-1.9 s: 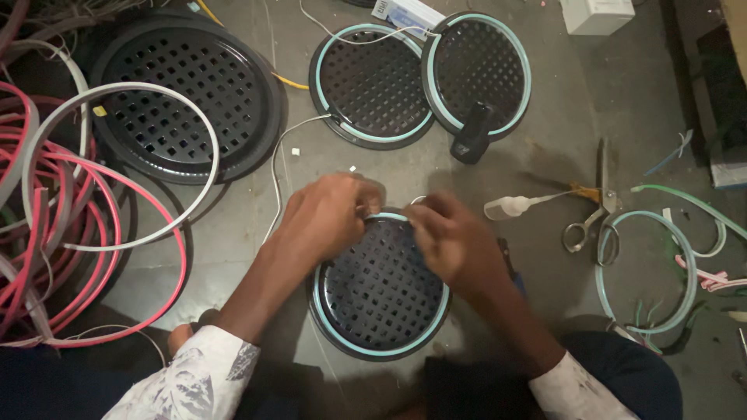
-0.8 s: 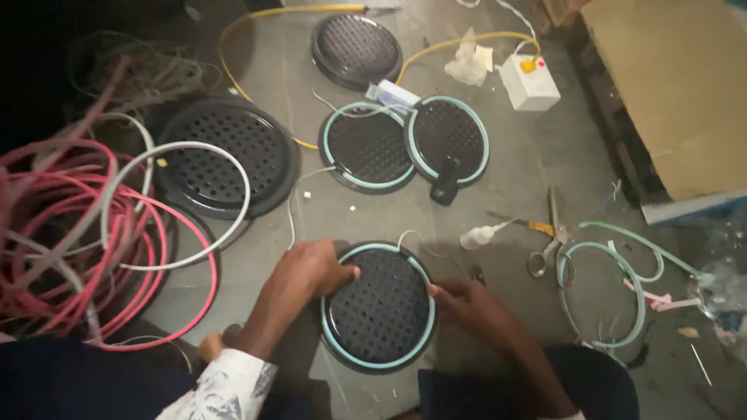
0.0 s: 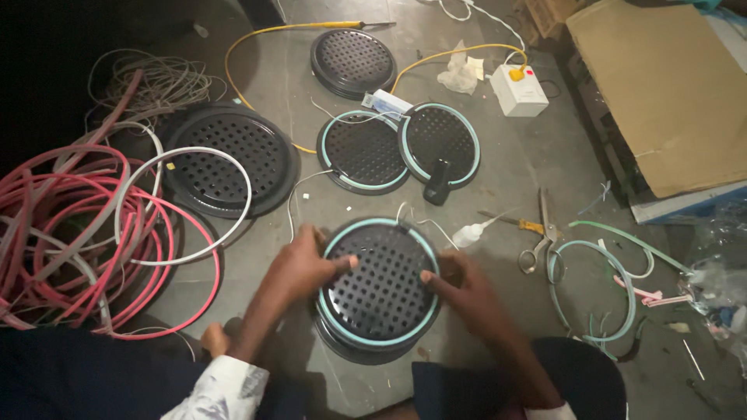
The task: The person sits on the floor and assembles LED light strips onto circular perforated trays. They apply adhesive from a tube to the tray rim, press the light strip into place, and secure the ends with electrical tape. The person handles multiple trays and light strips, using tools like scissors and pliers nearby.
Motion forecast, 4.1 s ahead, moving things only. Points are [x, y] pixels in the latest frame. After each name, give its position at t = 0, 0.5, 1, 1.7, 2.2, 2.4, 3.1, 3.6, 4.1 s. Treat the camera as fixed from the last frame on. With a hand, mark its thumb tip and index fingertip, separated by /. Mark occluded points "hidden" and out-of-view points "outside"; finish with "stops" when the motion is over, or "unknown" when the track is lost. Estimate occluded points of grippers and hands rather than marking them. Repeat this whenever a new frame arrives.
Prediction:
black perforated tray with blue LED rim: [378, 282] [601, 140] [524, 164] [515, 160] stops
black cylindrical stack of tape rolls: [439, 182] [439, 182] [439, 182] [439, 182] [433, 188] [415, 196] [428, 194] stops
white lead wire of a finished tray: [289, 210] [289, 210] [289, 210] [289, 210] [289, 210] [289, 210] [295, 188] [295, 193] [290, 139]
left hand: [354, 262]/[320, 243] [318, 189]/[338, 208] [346, 214]/[342, 221] [344, 219]/[339, 221] [344, 221]/[339, 223] [345, 222]/[338, 226] [290, 220]/[286, 223] [295, 227]/[286, 227] [273, 146]/[272, 95]
right hand: [426, 279]/[431, 257] [624, 209]/[678, 170] [531, 188]/[538, 178] [460, 160]/[473, 142] [420, 194]/[443, 172] [412, 195]/[427, 173] [404, 269]/[407, 255] [411, 262]/[411, 255] [413, 263]/[413, 258]

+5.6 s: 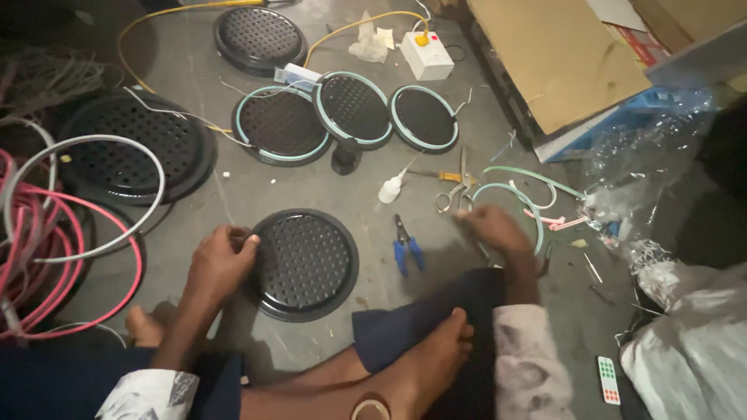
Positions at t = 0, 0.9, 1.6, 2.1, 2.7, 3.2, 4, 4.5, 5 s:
light blue LED strip with wire lead: [514, 204] [612, 123] [556, 86] outside [134, 265] [222, 307] [251, 308] [189, 305] [189, 311]
roll of black electrical tape: [370, 411] [370, 411] [370, 411] [370, 411] [370, 411] [370, 411] [357, 335] [307, 277] [298, 282]
left hand: [258, 235]/[244, 231] [266, 229]/[253, 224] [322, 209]/[393, 253] [289, 227]/[332, 286] [105, 230]/[125, 219] [176, 211]/[183, 214] [255, 269]/[251, 263] [267, 267]/[270, 260] [288, 276]/[283, 272]
right hand: [463, 213]/[476, 231] outside/[743, 176] outside/[722, 144] [534, 231]/[482, 173] [350, 283]/[340, 277] [353, 274]/[348, 254] [368, 363]/[367, 340] [313, 269]/[310, 271] [305, 297]/[295, 285]

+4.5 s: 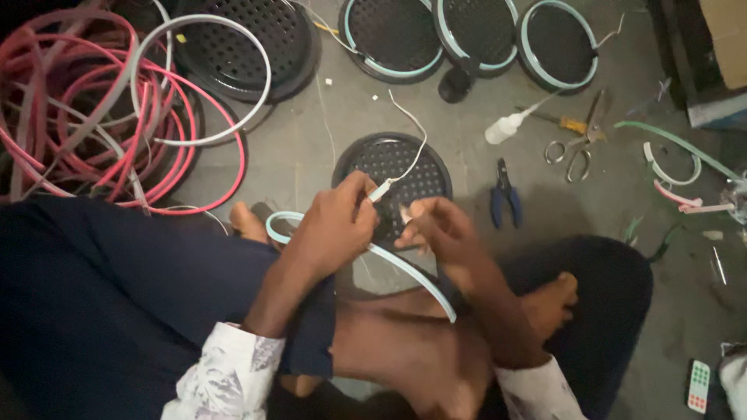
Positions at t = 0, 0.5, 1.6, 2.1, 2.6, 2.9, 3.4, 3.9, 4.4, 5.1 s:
roll of black electrical tape: [405, 218] [397, 223] [398, 234] [401, 229] [406, 227] [404, 227] [403, 225] [405, 221] [411, 206] [409, 213]
left hand: [368, 199]/[369, 192] [391, 215]/[383, 208] [388, 222]/[374, 217] [391, 222]/[378, 220] [398, 215]/[391, 206] [400, 219]/[392, 216] [395, 219]/[381, 218] [385, 197]/[386, 197] [397, 204]/[397, 188] [394, 212]/[386, 207]
right hand: [415, 211]/[408, 211] [399, 239]/[389, 223] [393, 257]/[386, 241] [397, 255]/[387, 235] [399, 246]/[394, 235] [399, 248]/[393, 237] [400, 250]/[399, 234] [405, 242]/[399, 229] [408, 230]/[401, 214] [406, 237]/[406, 211]

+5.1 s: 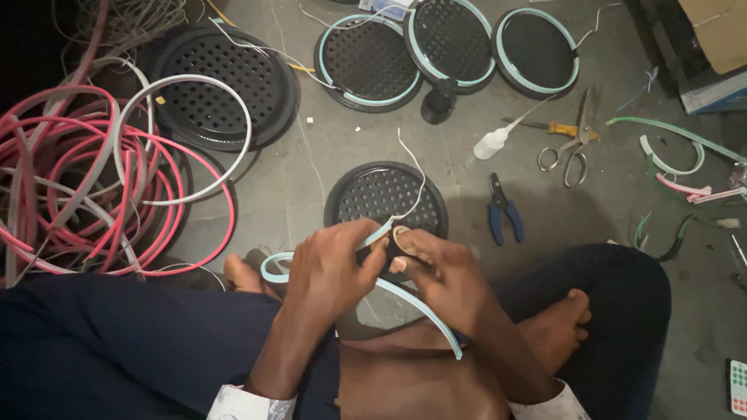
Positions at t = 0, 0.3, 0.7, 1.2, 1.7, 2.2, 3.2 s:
right hand: [400, 265]/[397, 239] [398, 266]/[394, 242] [403, 256]/[395, 244] [401, 268]/[393, 247] [399, 275]/[391, 254] [399, 263]/[389, 249] [397, 264]/[386, 255]

